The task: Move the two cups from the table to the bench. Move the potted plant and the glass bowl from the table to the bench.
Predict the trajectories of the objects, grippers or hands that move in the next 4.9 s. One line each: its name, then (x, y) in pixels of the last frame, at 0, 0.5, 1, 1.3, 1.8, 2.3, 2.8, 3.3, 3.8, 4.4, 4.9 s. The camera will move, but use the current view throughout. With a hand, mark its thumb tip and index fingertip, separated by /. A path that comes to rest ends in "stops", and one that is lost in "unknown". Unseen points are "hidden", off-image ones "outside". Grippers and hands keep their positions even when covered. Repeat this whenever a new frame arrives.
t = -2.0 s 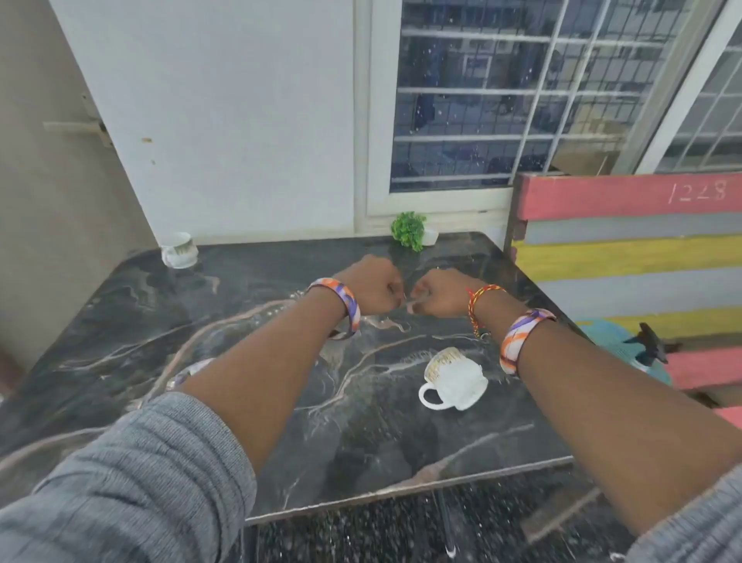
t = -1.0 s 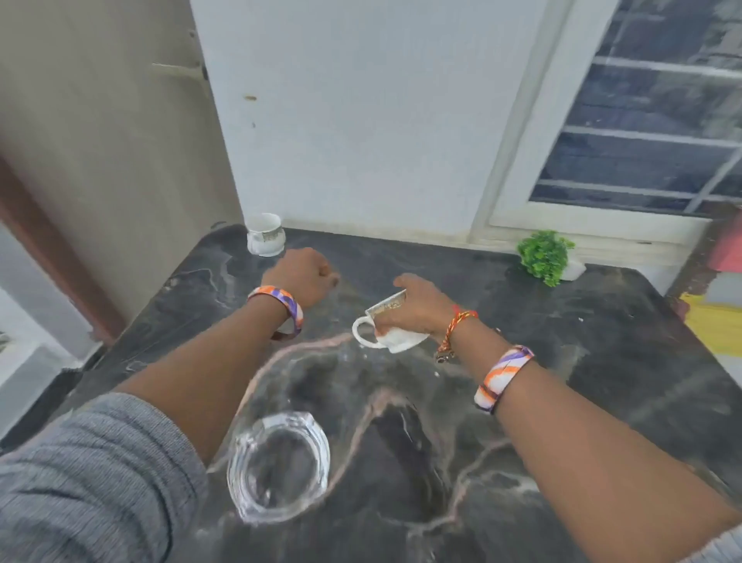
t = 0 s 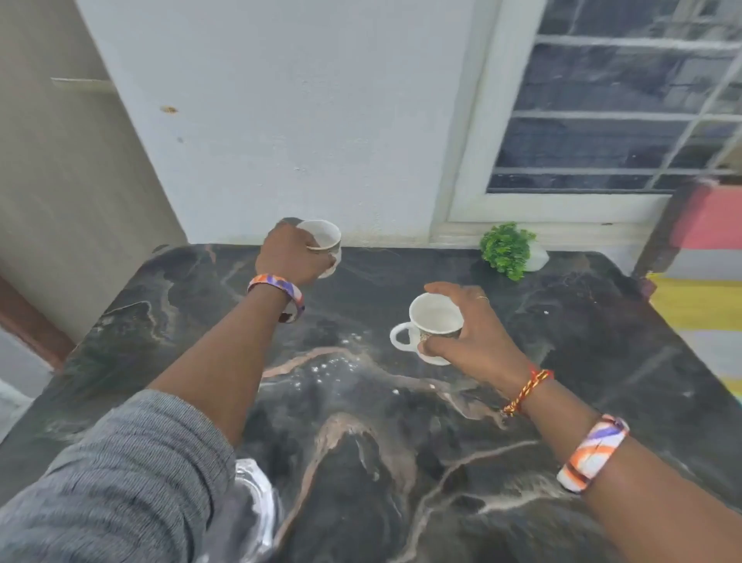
white cup with gold pattern: (435, 326) outside outside outside outside outside outside outside stops
white cup with gold pattern: (320, 246) outside outside outside outside outside outside outside stops
left hand: (335, 251)/(313, 245) outside outside outside outside outside outside outside outside (569, 297)/(544, 281) (509, 274)/(493, 260)
right hand: (419, 343)/(418, 286) outside outside outside outside outside outside outside outside (563, 293)/(559, 251) (510, 273)/(524, 257)

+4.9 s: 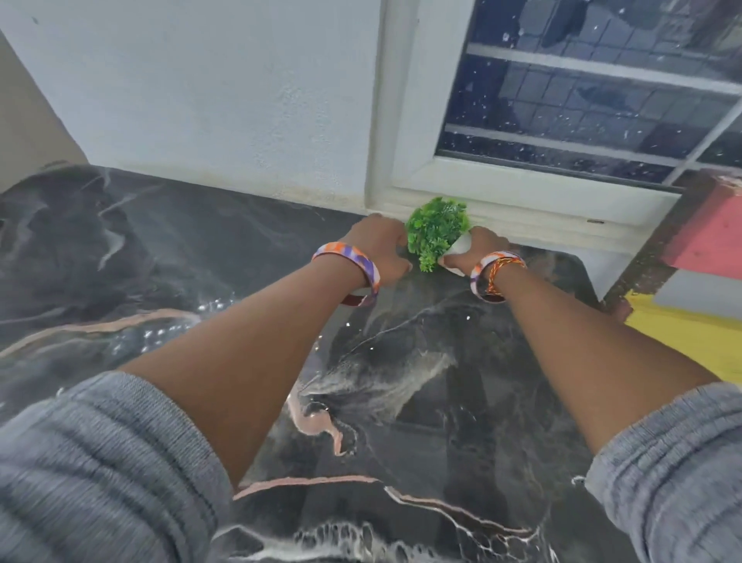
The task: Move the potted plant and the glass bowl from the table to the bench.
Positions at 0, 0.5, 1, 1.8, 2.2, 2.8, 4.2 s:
small green plant in white pot: (441, 233) (212, 299) (64, 417) outside hidden outside outside
left hand: (408, 259)/(402, 239) (97, 348)/(101, 311) outside outside unknown
right hand: (436, 259)/(465, 243) (174, 337)/(241, 309) (53, 450)/(131, 415) outside outside outside outside

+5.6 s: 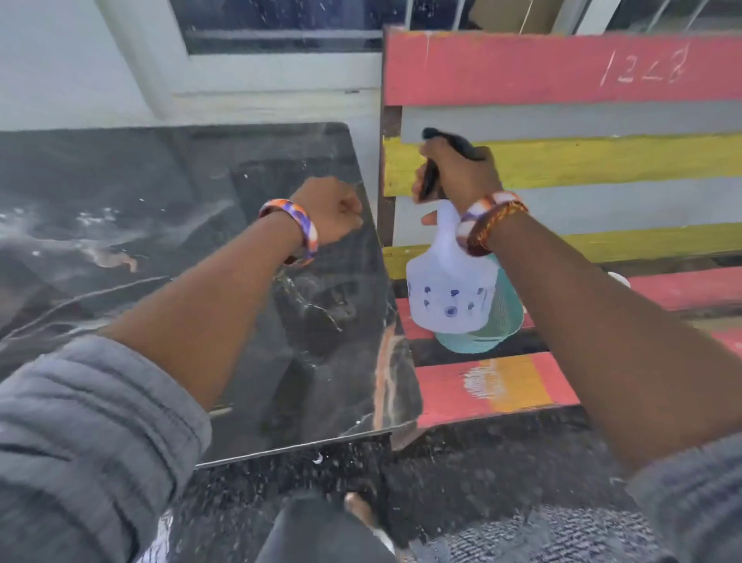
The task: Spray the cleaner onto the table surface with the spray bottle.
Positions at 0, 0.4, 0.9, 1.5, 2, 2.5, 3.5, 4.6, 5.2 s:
white spray bottle with black trigger: (451, 255) (342, 228) (132, 253) outside outside outside (379, 364) (500, 290) (501, 298)
left hand: (358, 209)/(361, 205) (157, 216)/(148, 225) outside outside outside outside (262, 267)/(280, 270) (448, 288)/(446, 280) (449, 299)/(442, 297)
right hand: (419, 149)/(418, 175) (281, 130)/(281, 146) (62, 145)/(70, 169) outside outside outside (387, 219)/(379, 242) (493, 260)/(493, 259) (517, 272)/(487, 271)

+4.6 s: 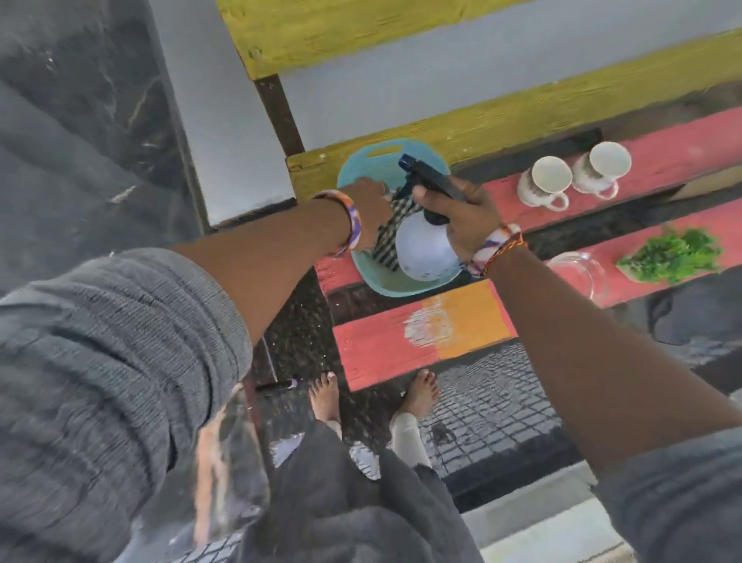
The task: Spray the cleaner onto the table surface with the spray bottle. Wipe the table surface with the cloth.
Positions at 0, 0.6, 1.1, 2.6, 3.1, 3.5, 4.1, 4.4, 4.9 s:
white spray bottle with black trigger: (428, 232) (429, 240) (428, 260) (404, 236) (388, 236) stops
black and white checkered cloth: (394, 226) (388, 224) (390, 178) (295, 123) outside outside outside outside (106, 262)
left hand: (367, 226)/(368, 208) (380, 229)/(374, 224) (375, 160)/(379, 162) (249, 55)/(262, 13) outside outside unknown
right hand: (414, 188)/(412, 187) (445, 209)/(414, 197) (430, 262)/(411, 239) (382, 185)/(415, 163) outside unknown

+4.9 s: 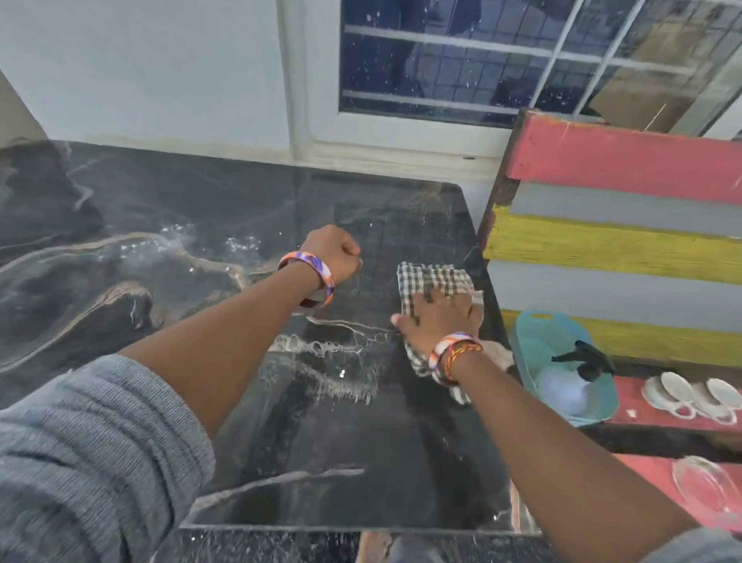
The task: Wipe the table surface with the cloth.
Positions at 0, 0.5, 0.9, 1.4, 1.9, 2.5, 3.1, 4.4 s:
black and white checkered cloth: (445, 319) (446, 214) (390, 197) (270, 233) (368, 240) (369, 230) (442, 265) (459, 472)
left hand: (355, 255)/(356, 251) (341, 191)/(341, 189) (285, 195)/(288, 192) (230, 176)/(237, 169) (336, 190)/(336, 192) (334, 176)/(325, 170) (355, 203)/(358, 202) (207, 359)/(228, 348)
right hand: (399, 314)/(420, 300) (423, 198)/(440, 190) (360, 194)/(366, 180) (258, 208)/(259, 198) (401, 248)/(384, 239) (346, 201)/(336, 190) (456, 232)/(475, 222) (461, 452)/(502, 424)

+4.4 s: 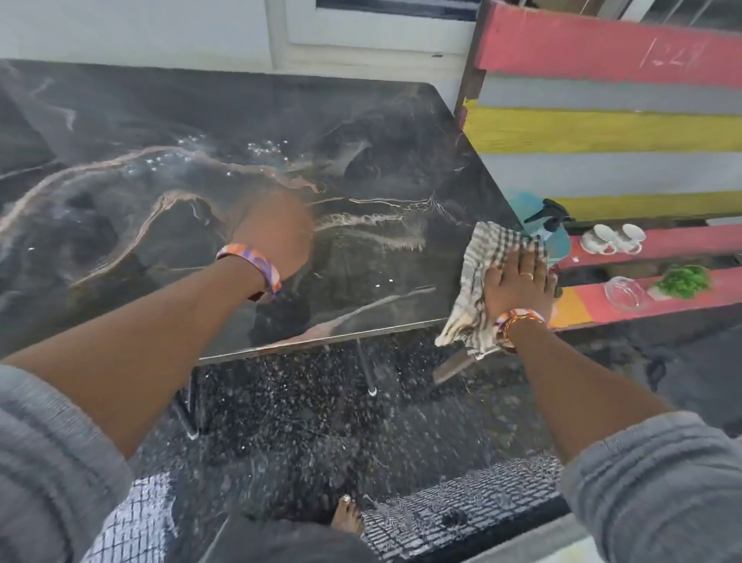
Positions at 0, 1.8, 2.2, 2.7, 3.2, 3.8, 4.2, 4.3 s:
black and white checkered cloth: (493, 287) (402, 254) (386, 211) (280, 140) (137, 174) (323, 201) (331, 155) (333, 137)
left hand: (296, 231)/(306, 224) (214, 204)/(228, 208) (235, 142)/(249, 143) (138, 120)/(146, 118) (38, 66)/(50, 77) (196, 107)/(204, 123) (200, 103)/(205, 108) (195, 97)/(199, 99)
right hand: (496, 269)/(517, 248) (347, 226)/(359, 207) (361, 205)/(384, 186) (265, 136)/(263, 120) (138, 127)/(123, 140) (301, 181)/(326, 165) (307, 131)/(334, 120) (308, 116)/(333, 105)

